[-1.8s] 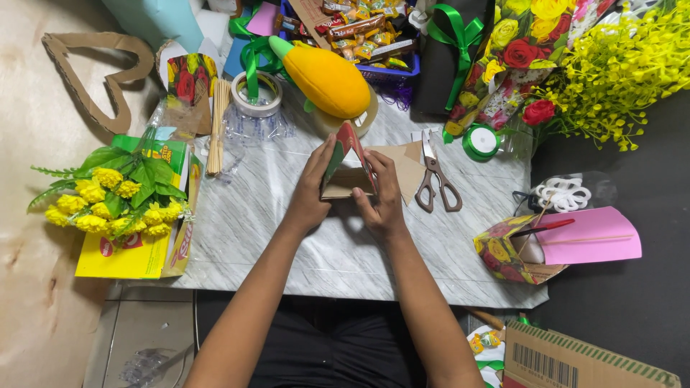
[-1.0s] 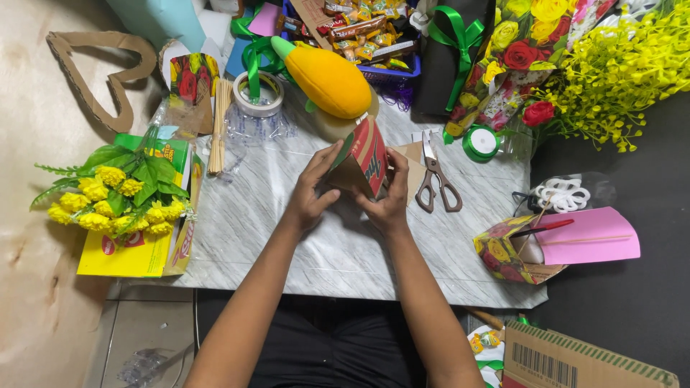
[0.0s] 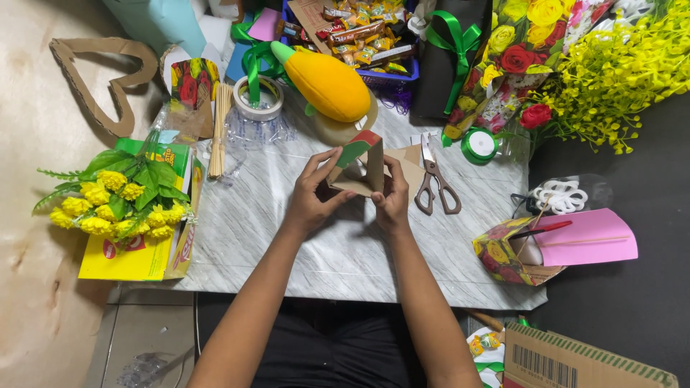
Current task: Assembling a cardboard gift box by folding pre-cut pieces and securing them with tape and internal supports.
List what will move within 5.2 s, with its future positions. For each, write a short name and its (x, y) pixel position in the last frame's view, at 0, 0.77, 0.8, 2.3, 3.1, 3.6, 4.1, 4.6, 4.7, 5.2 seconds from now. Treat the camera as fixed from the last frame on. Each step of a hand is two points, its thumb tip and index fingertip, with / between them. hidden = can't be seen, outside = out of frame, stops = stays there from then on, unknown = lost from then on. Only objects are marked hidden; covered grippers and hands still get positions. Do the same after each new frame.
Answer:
folded triangular cardboard box: (358, 166) (357, 166) (358, 165) (359, 165) (364, 180) stops
white tape roll: (258, 96) (258, 96) (258, 96) (253, 67) (347, 118) (391, 156) (413, 169) (408, 160) (407, 163) (399, 154)
left hand: (356, 196)/(341, 149) (352, 179)/(341, 152) (350, 177)/(342, 150) (229, 73)/(232, 58) (315, 127)/(316, 107) (367, 142)/(371, 134) (406, 165)/(397, 134) (387, 158)/(393, 139) (382, 155)/(392, 140) (390, 156)/(392, 123)
right hand: (373, 195)/(375, 157) (351, 184)/(378, 157) (351, 183)/(379, 156) (341, 186)/(386, 150) (382, 195)/(402, 154) (392, 181)/(417, 165) (415, 180)/(428, 166) (414, 178)/(436, 157) (415, 179)/(433, 157) (408, 170)/(419, 153)

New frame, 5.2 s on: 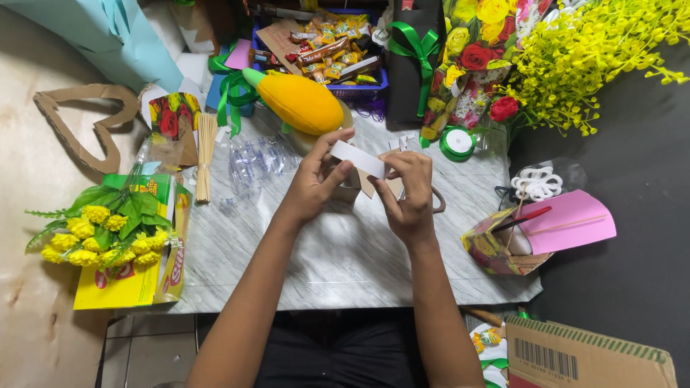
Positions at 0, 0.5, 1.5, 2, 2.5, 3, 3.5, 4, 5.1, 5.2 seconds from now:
folded triangular cardboard box: (347, 192) (347, 192) (347, 192) (347, 192) (347, 192) (347, 192) (331, 174) (239, 130) stops
white tape roll: (358, 160) (339, 167) (321, 168) (319, 169) (309, 164) (298, 172) (224, 166) (199, 166) (323, 183) (331, 186)
left hand: (351, 163)/(352, 132) (321, 169)/(321, 159) (308, 175)/(305, 160) (303, 174)/(301, 161) (304, 179)/(288, 164) (287, 162)/(300, 139) (208, 162)/(215, 140) (172, 170)/(181, 140) (314, 167)/(317, 146) (320, 172)/(331, 171)
right hand: (372, 174)/(380, 156) (364, 179)/(355, 147) (342, 179)/(336, 155) (353, 174)/(337, 153) (328, 187)/(337, 151) (308, 181)/(315, 149) (334, 197)/(330, 193) (252, 147)/(237, 146) (334, 197)/(348, 151) (340, 196)/(354, 156)

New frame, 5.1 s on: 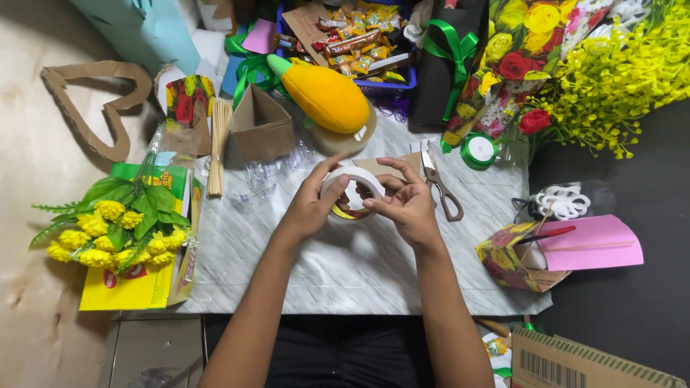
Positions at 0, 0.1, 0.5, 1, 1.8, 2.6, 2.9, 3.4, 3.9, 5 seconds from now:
white tape roll: (351, 192) (358, 194) (346, 181) (347, 187) (345, 180) (340, 184) (341, 185) (344, 189) (340, 190) (333, 188)
left hand: (346, 175)/(346, 151) (350, 180)/(358, 179) (349, 187)/(343, 184) (347, 195)/(341, 191) (358, 197)/(368, 178) (361, 195)/(357, 184) (361, 195)/(356, 184) (361, 195)/(354, 177) (354, 196)/(348, 181) (344, 189)/(340, 173)
right hand: (364, 208)/(380, 160) (367, 206)/(383, 165) (404, 179)/(415, 174) (368, 185)/(369, 172) (375, 187)/(376, 189) (433, 208)/(447, 194) (421, 197)/(429, 188) (365, 183)/(369, 182) (374, 178)/(372, 177) (440, 215)/(453, 211)

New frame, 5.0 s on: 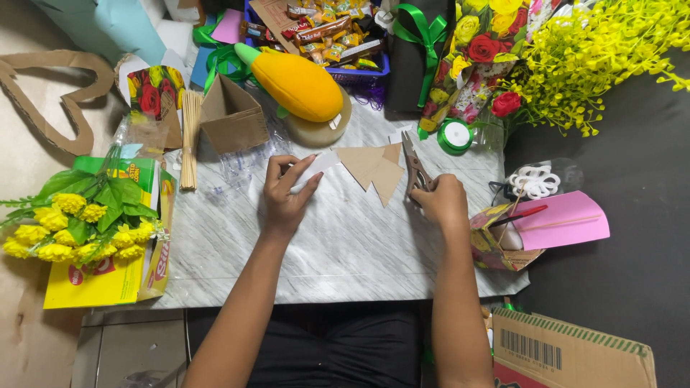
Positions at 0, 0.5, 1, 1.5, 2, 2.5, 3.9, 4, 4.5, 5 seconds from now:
brown-handled scissors: (415, 169) (419, 166) (376, 140) (387, 143) (369, 144) (405, 158) (381, 151) (385, 151) (381, 149) (392, 151)
right hand: (419, 197)/(432, 193) (401, 199)/(416, 190) (338, 167)/(354, 165) (363, 165)/(390, 158) (360, 172)/(381, 159) (388, 179)/(404, 170) (347, 168)/(362, 166) (349, 165)/(366, 164) (344, 167)/(358, 167) (350, 163)/(365, 162)

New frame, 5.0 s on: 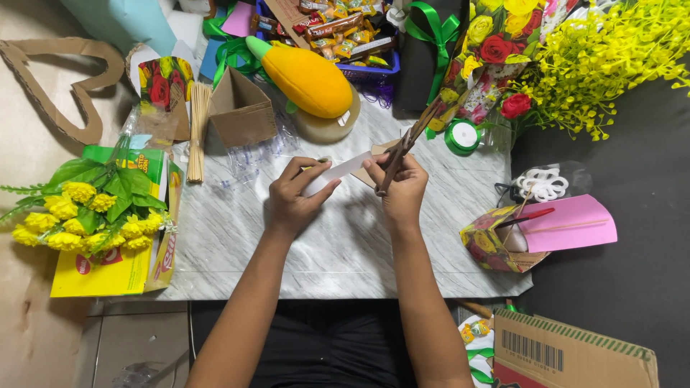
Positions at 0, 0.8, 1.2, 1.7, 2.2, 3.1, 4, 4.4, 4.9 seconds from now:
brown-handled scissors: (403, 149) (406, 145) (406, 149) (404, 165) (349, 197) (342, 193) (341, 189) (340, 187) (377, 168)
left hand: (339, 179)/(332, 163) (336, 179)/(328, 163) (338, 178)/(333, 164) (325, 170)/(315, 155) (326, 168)/(316, 155) (329, 172)/(324, 160) (328, 171)/(324, 159) (328, 171)/(322, 158) (321, 166)/(308, 147)
right hand: (360, 160)/(375, 160) (366, 157)/(381, 157) (371, 159)/(384, 161) (379, 175)/(380, 190) (328, 214)/(342, 228) (321, 213)/(335, 225) (329, 213)/(346, 227) (328, 213)/(347, 226) (355, 193)/(377, 206)

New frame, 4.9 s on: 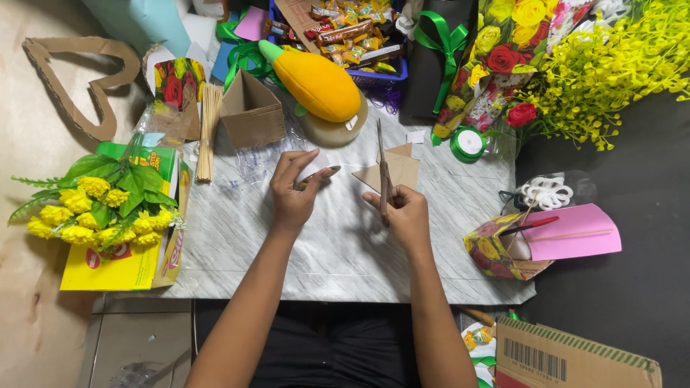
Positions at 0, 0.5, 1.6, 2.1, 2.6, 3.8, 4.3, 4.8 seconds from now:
white tape roll: (317, 176) (327, 171) (349, 180) stops
brown-handled scissors: (384, 172) (373, 177) (360, 179) (369, 175) (435, 165) stops
flat cardboard triangle: (377, 175) (377, 175) (377, 175) (377, 175) (377, 175) (377, 175) (377, 175) (391, 169)
cut strip of white tape: (363, 154) (363, 154) (350, 140) (381, 113) (366, 156) (366, 159) (379, 162) (389, 178)
left hand: (329, 168)/(317, 150) (315, 159)/(318, 146) (361, 150)/(336, 112) (345, 121)/(337, 94) (351, 173)/(346, 138) (351, 167)/(346, 132) (354, 168)/(367, 141) (366, 180)/(380, 163)
right hand: (362, 196)/(383, 210) (365, 193)/(390, 191) (368, 195)/(377, 187) (375, 195)/(384, 184) (424, 186)/(450, 179) (373, 182)/(402, 165) (379, 178)/(395, 164) (389, 179)/(385, 181)

